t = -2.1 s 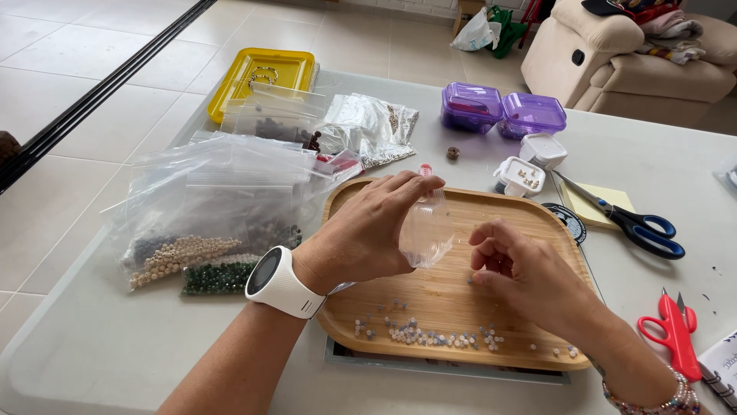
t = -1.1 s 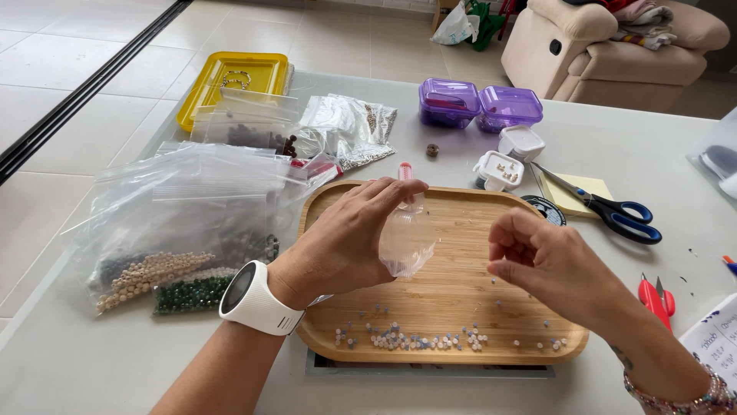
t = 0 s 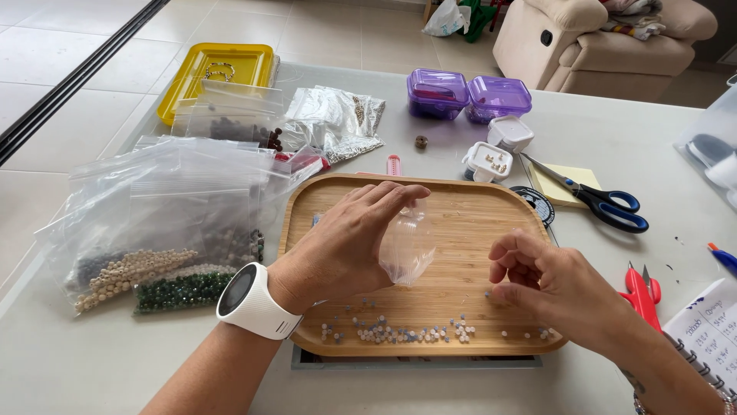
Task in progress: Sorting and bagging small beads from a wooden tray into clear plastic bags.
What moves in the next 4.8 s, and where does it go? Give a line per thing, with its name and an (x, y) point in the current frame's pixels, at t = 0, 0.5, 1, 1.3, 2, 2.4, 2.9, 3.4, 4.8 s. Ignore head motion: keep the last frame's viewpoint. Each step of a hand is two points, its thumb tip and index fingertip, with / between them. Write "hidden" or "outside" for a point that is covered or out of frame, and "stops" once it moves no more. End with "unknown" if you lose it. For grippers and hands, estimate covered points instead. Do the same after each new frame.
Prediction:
small clear zip bag: (404, 246) (406, 248) (403, 246) (406, 252) (407, 248) (407, 250) (411, 251) (419, 260) (418, 257)
left hand: (387, 277)/(428, 199) (387, 277)/(428, 201) (391, 269)/(424, 201) (409, 273)/(430, 206) (393, 274)/(429, 202) (424, 268)/(430, 204) (424, 275)/(438, 203) (396, 281)/(441, 208) (407, 281)/(441, 205)
right hand: (494, 294)/(497, 277) (493, 290)/(476, 268) (464, 241)/(468, 205) (525, 286)/(521, 257) (446, 246)/(455, 180) (539, 307)/(527, 248) (538, 311)/(515, 257) (447, 253)/(471, 170) (453, 254)/(474, 166)

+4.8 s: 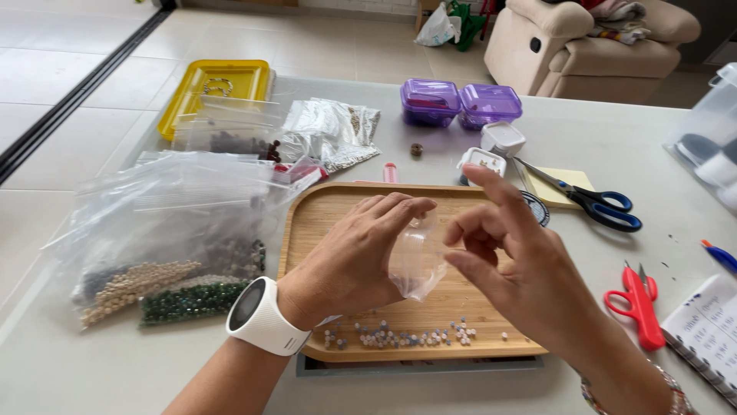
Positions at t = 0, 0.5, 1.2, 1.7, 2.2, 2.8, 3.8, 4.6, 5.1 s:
small clear zip bag: (415, 261) (413, 258) (412, 257) (412, 256) (411, 254) (411, 254) (375, 225) (362, 215) (375, 216)
left hand: (405, 285)/(435, 209) (403, 282)/(431, 210) (398, 282)/(429, 208) (404, 280)/(429, 206) (403, 280)/(428, 206) (416, 277)/(428, 205) (397, 253)/(392, 163) (395, 271)/(377, 124) (413, 254)/(385, 130)
right hand: (448, 257)/(464, 171) (471, 312)/(452, 253) (479, 284)/(475, 275) (464, 322)/(443, 271) (468, 328)/(442, 277) (454, 328)/(432, 289) (449, 275)/(434, 262) (450, 187)/(445, 158) (502, 183)/(503, 166)

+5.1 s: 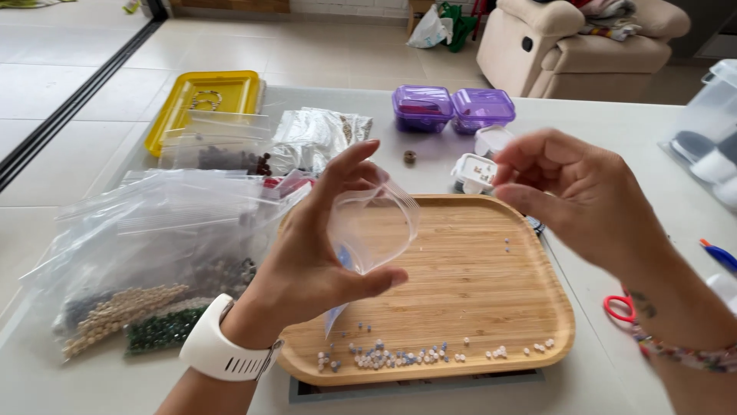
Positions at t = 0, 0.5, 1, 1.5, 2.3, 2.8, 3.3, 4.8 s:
small clear zip bag: (365, 236) (410, 260) (416, 266) (416, 265) (415, 266) (364, 230) (340, 243) (383, 261)
left hand: (406, 275)/(373, 146) (399, 265)/(423, 192) (425, 272)/(429, 202) (428, 274)/(431, 203) (402, 280)/(429, 204) (397, 266)/(381, 156) (364, 280)/(375, 167) (388, 300)/(406, 200)
right hand: (497, 193)/(498, 176) (508, 236)/(500, 221) (491, 226)/(481, 180) (517, 247)/(502, 214) (495, 232)/(486, 190) (410, 274)/(386, 242) (397, 309)/(324, 213) (449, 342)/(445, 328)

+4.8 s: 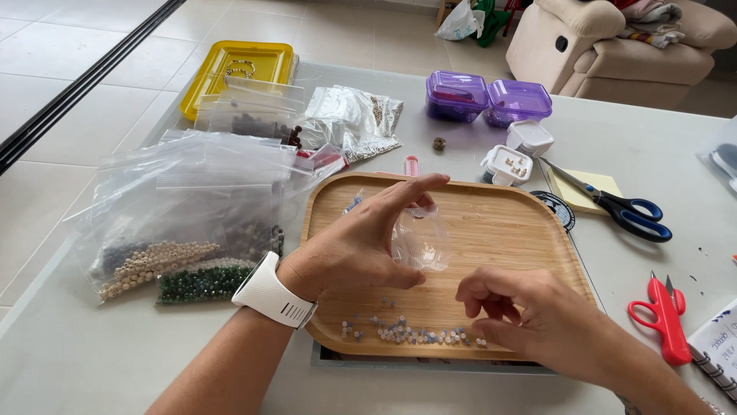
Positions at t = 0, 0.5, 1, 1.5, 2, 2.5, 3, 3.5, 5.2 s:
right hand: (471, 326)/(469, 313) (461, 324)/(447, 314) (458, 225)/(454, 173) (466, 326)/(443, 308) (464, 283)/(459, 273) (478, 338)/(468, 319) (468, 330)/(446, 311) (444, 229)/(443, 187) (463, 304)/(470, 277)

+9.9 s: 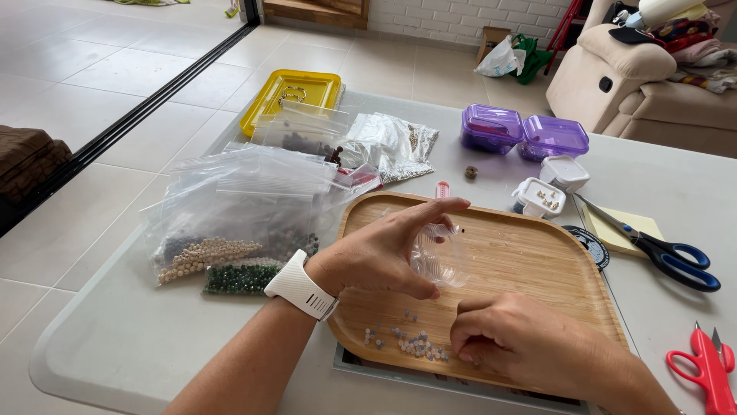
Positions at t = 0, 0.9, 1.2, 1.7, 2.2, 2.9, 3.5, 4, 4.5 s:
right hand: (458, 346)/(463, 355) (456, 348)/(450, 356) (464, 265)/(460, 252) (444, 341)/(442, 344) (457, 298)/(459, 302) (426, 340)/(425, 341) (449, 320)/(447, 324) (438, 352)/(438, 355) (444, 334)/(445, 339)

